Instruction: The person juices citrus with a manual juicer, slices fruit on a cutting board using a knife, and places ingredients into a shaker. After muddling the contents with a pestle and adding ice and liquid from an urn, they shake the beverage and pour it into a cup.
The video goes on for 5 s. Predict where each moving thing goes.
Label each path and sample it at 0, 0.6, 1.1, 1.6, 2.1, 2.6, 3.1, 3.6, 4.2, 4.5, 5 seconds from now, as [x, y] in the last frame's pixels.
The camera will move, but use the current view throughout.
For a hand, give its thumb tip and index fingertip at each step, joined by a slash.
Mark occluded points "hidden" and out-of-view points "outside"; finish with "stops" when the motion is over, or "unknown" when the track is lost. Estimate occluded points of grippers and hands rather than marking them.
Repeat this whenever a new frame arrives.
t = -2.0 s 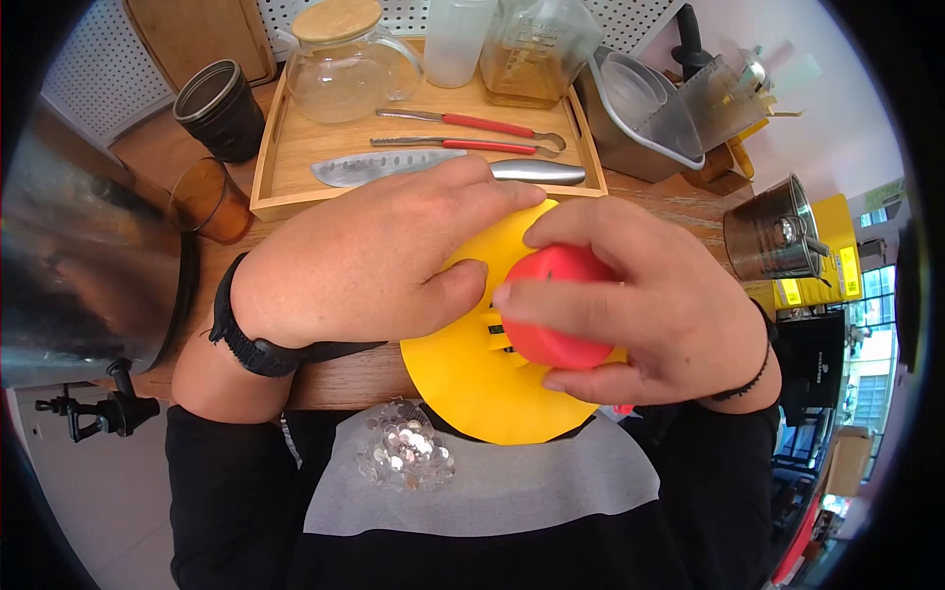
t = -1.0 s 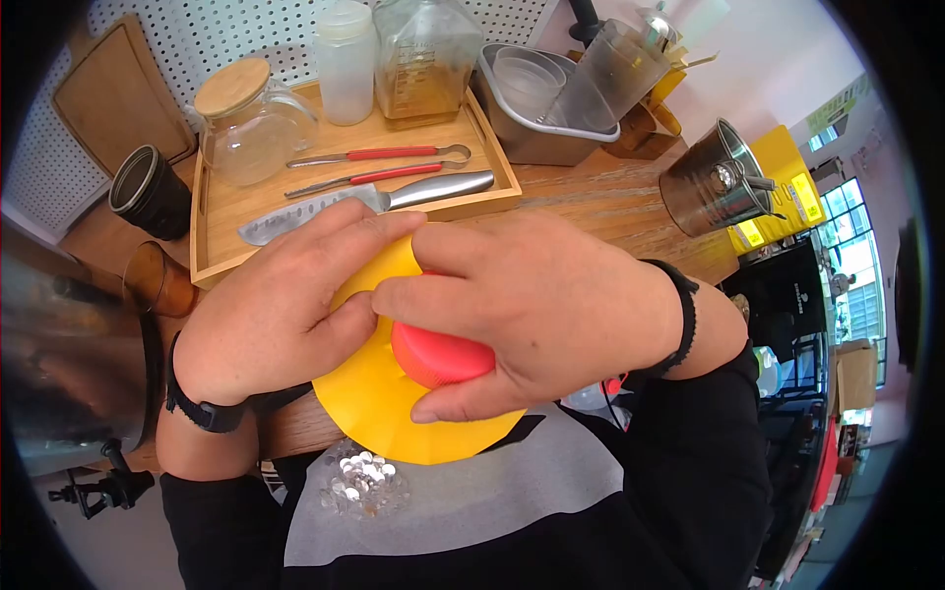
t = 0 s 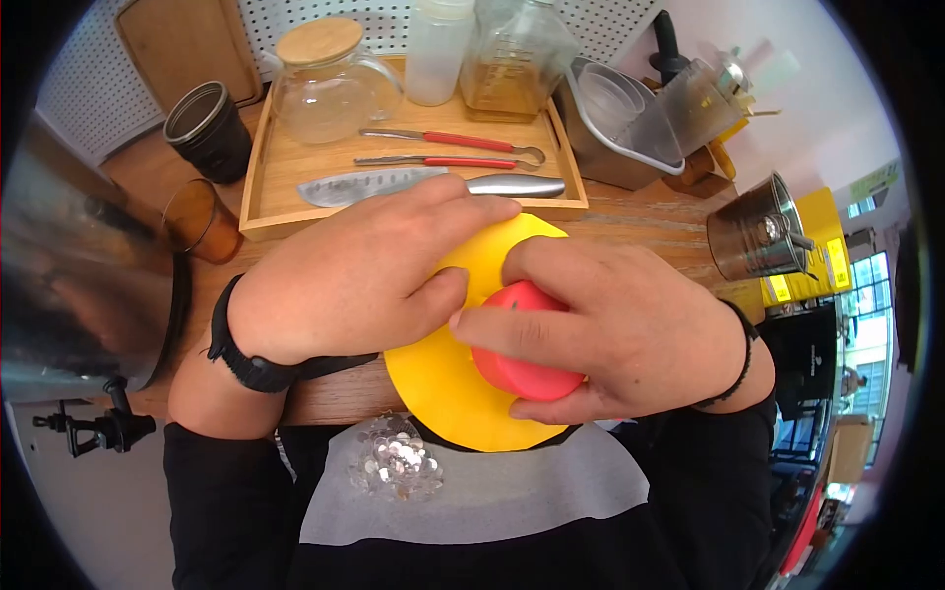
red juicer press cap: [529, 339] [528, 331] [531, 335] [535, 329] [530, 316] [527, 322] [529, 330] [524, 340] [522, 340] [531, 326] [525, 327]
left hand: [445, 282]/[509, 205] [450, 279]/[513, 206] [452, 279]/[516, 209] [448, 275]/[514, 205] [449, 272]/[513, 204] [440, 240]/[511, 205] stops
right hand: [536, 401]/[470, 342] [532, 393]/[469, 328] [543, 390]/[473, 341] [543, 386]/[475, 326] [530, 385]/[479, 284] [527, 385]/[485, 288] [528, 385]/[483, 297] [516, 399]/[474, 300] [528, 397]/[470, 327] [529, 391]/[467, 315] [524, 389]/[460, 310]

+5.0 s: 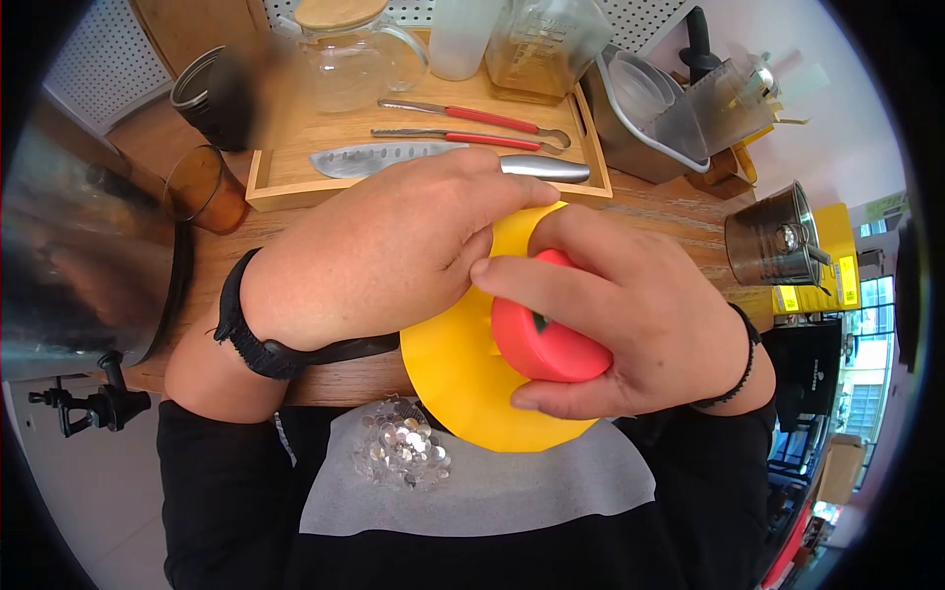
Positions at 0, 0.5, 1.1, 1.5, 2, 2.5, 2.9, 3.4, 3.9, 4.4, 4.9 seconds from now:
red juicer press cap: [552, 319] [553, 330] [552, 329] [562, 339] [571, 313] [559, 309] [554, 325] [567, 325] [577, 294] [571, 309] [557, 315]
right hand: [544, 384]/[485, 296] [543, 391]/[501, 277] [543, 389]/[497, 288] [567, 394]/[513, 326] [566, 383]/[510, 296] [545, 389]/[512, 268] [547, 403]/[508, 296] [570, 387]/[507, 329] [560, 380]/[526, 263] [550, 393]/[522, 256] [540, 390]/[509, 264]

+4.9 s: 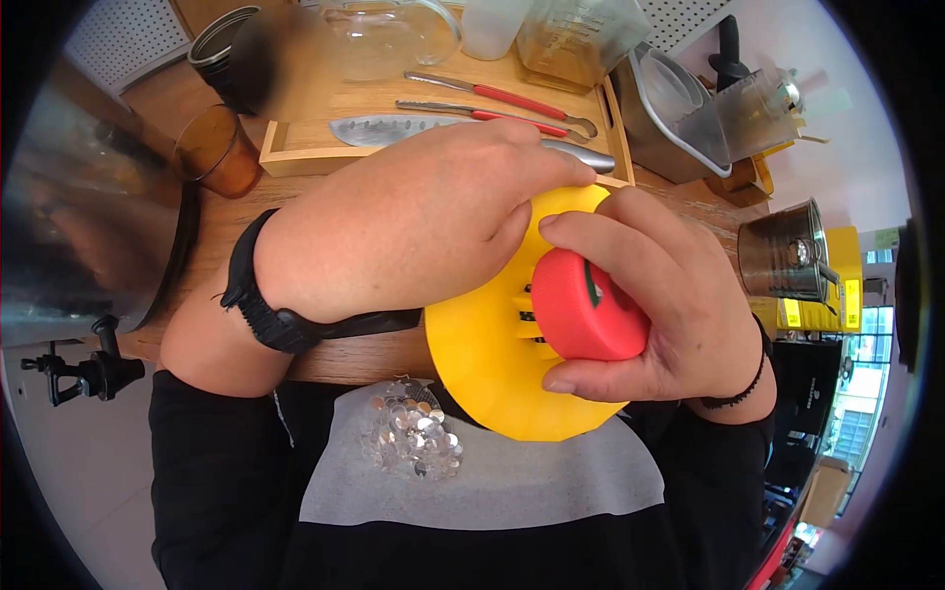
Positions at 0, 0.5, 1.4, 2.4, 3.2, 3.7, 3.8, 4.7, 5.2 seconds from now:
red juicer press cap: [591, 301] [596, 317] [601, 292] [584, 296] [607, 294] [583, 297] [597, 301] [595, 305] [610, 295]
right hand: [563, 378]/[548, 243] [576, 384]/[546, 274] [599, 351]/[554, 300] [571, 370]/[542, 254] [581, 376]/[564, 260] [552, 373]/[553, 244] [564, 380]/[561, 244] [584, 378]/[556, 299] [576, 384]/[566, 263]

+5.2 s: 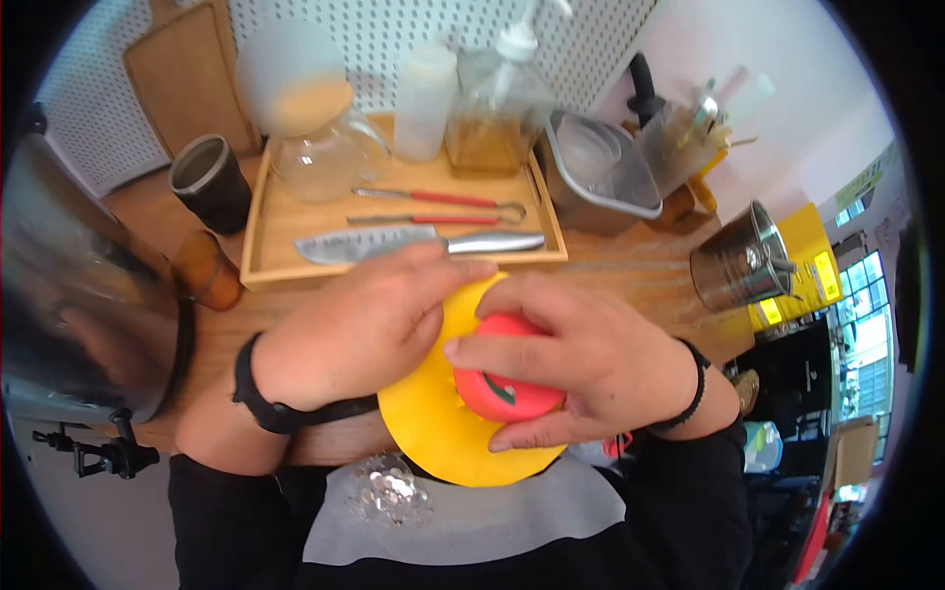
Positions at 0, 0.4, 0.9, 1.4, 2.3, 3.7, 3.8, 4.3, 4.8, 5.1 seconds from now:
red juicer press cap: [509, 369] [497, 370] [502, 380] [499, 386] [497, 360] [496, 376] [498, 381] [524, 367] [504, 370] [492, 384]
right hand: [503, 440]/[459, 355] [486, 438]/[461, 346] [484, 442]/[455, 349] [506, 441]/[454, 383] [498, 411]/[451, 335] [520, 425]/[455, 392] [523, 430]/[452, 395] [547, 418]/[485, 370] [518, 423]/[472, 337] [518, 435]/[449, 390]

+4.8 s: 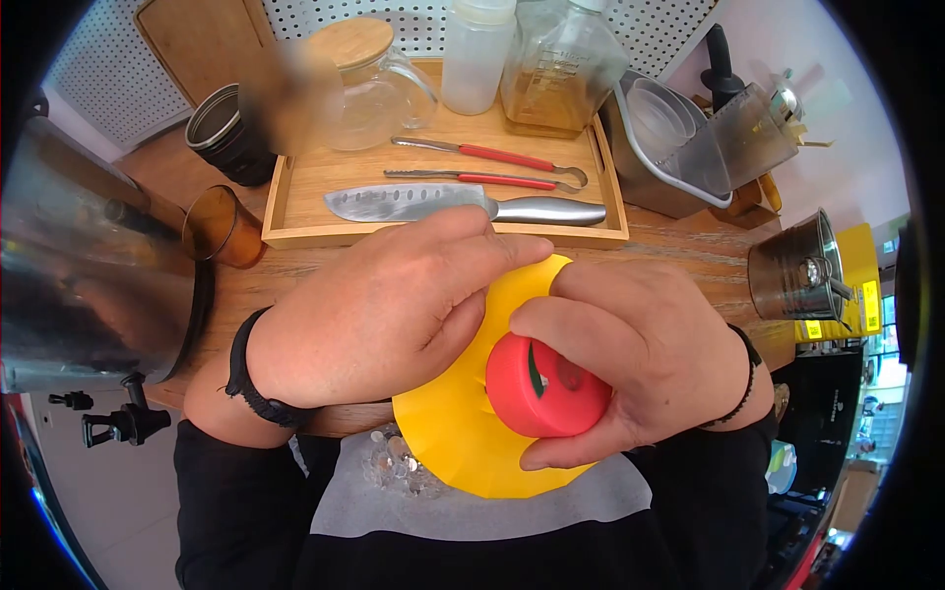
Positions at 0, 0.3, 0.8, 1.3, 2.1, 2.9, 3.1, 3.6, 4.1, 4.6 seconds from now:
red juicer press cap: [548, 381] [532, 399] [545, 392] [546, 386] [546, 373] [545, 390] [545, 379] [544, 391] [535, 407] [546, 399]
left hand: [451, 293]/[543, 244] [457, 287]/[543, 242] [464, 282]/[539, 240] [468, 282]/[538, 242] [465, 276]/[535, 239] [468, 275]/[531, 238] stops
right hand: [553, 438]/[516, 340] [550, 453]/[479, 409] [553, 443]/[501, 388] [554, 444]/[508, 371] [550, 427]/[508, 364] [545, 454]/[506, 400] [533, 436]/[511, 359] [532, 435]/[517, 367] [532, 448]/[493, 387] [552, 458]/[498, 391]

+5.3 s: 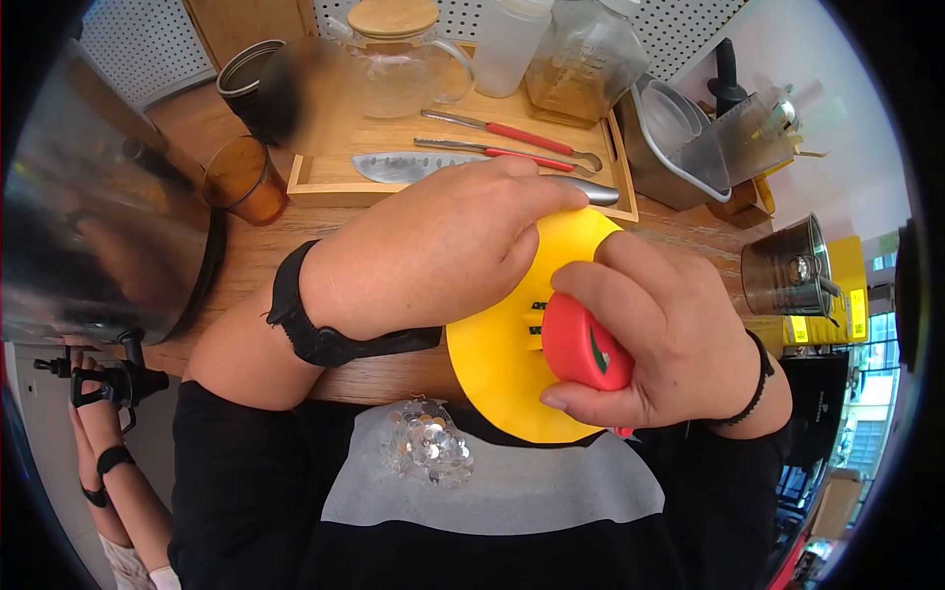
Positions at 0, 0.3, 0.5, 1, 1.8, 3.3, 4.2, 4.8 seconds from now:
red juicer press cap: [589, 339] [606, 320] [593, 336] [613, 325] [598, 343] [590, 328] stops
left hand: [519, 222]/[573, 196] [520, 226]/[575, 199] [521, 227]/[572, 201] [520, 232]/[566, 212] [521, 253]/[539, 236] [523, 249]/[574, 219] [523, 225]/[578, 199] [524, 224]/[578, 200]
right hand: [575, 395]/[566, 298] [592, 389]/[575, 290] [585, 402]/[559, 312] [602, 391]/[569, 301] [592, 397]/[557, 316] [563, 386]/[560, 271] [588, 392]/[557, 291] [591, 388]/[552, 303]

